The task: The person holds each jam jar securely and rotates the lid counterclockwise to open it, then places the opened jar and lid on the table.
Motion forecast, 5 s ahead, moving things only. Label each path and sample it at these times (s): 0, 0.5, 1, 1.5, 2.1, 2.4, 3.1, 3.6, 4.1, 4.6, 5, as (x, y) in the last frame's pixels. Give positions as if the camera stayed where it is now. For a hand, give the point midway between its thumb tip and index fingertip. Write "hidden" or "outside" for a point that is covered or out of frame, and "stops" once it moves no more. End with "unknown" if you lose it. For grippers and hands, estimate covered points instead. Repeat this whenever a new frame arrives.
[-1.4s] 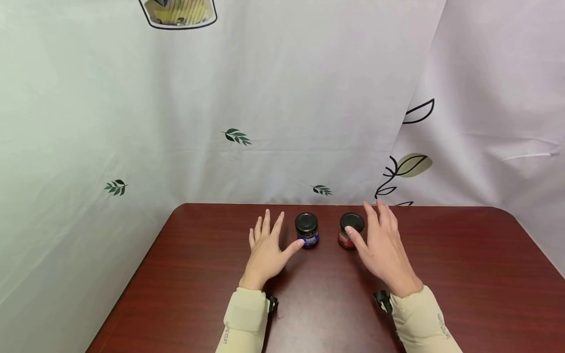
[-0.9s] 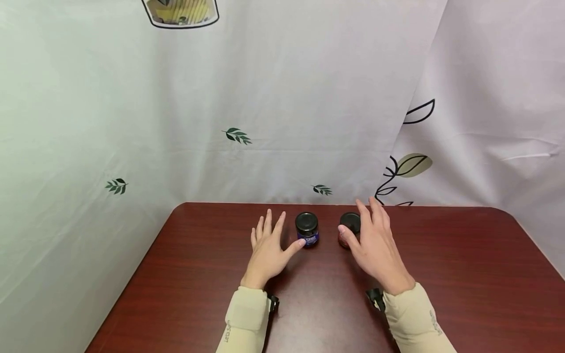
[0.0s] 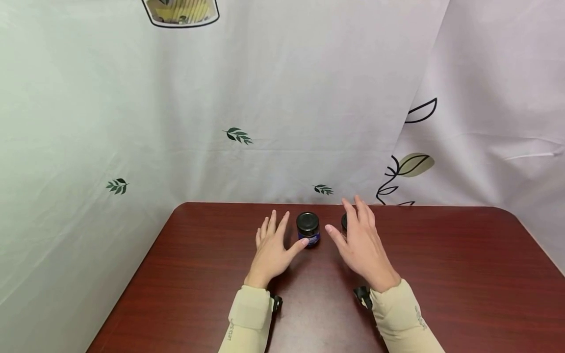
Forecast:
left hand: (294, 227) (297, 228) (297, 229) (297, 229) (303, 229) (308, 232) (305, 233) (304, 231) stops
right hand: (334, 215) (326, 213) (317, 214) (310, 216) (306, 219) stops

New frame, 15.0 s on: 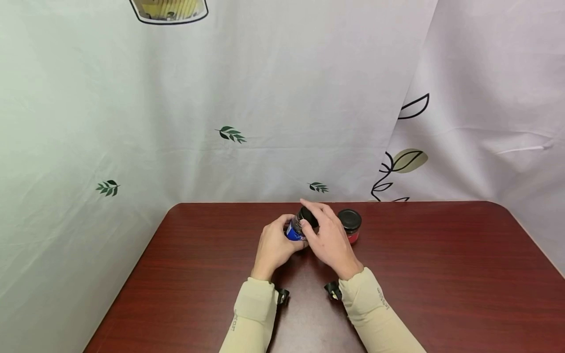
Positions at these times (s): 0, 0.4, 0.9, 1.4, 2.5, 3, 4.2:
left hand: (299, 231) (298, 232) (296, 231) (295, 229) (289, 227) stops
right hand: (298, 211) (299, 211) (301, 209) (301, 210) (304, 212) (305, 216) (304, 222)

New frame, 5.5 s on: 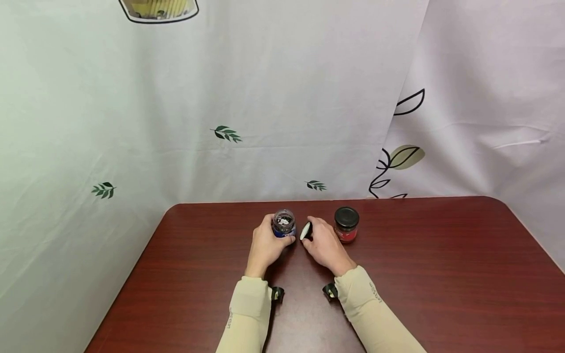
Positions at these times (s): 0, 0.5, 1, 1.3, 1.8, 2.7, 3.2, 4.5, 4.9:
left hand: (282, 229) (281, 228) (280, 228) (280, 228) (280, 229) (279, 229) (279, 229) (276, 218) (276, 210)
right hand: (302, 229) (303, 231) (304, 233) (303, 234) (303, 235) (303, 236) (304, 235) (301, 222) (308, 217)

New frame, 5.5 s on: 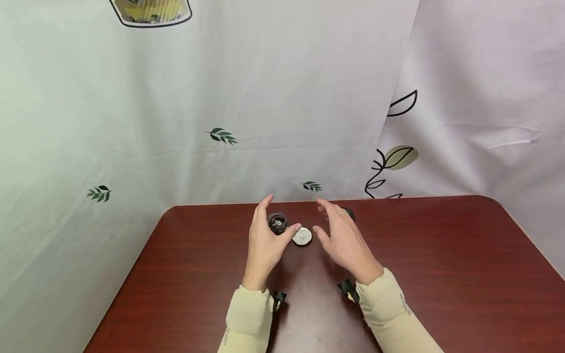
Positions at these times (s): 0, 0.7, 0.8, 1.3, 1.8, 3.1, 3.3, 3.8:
left hand: (282, 211) (295, 212) (297, 212) (307, 216) (317, 220) (332, 225) (334, 225) (338, 228)
right hand: (313, 215) (323, 213) (323, 212) (329, 211) (331, 212) stops

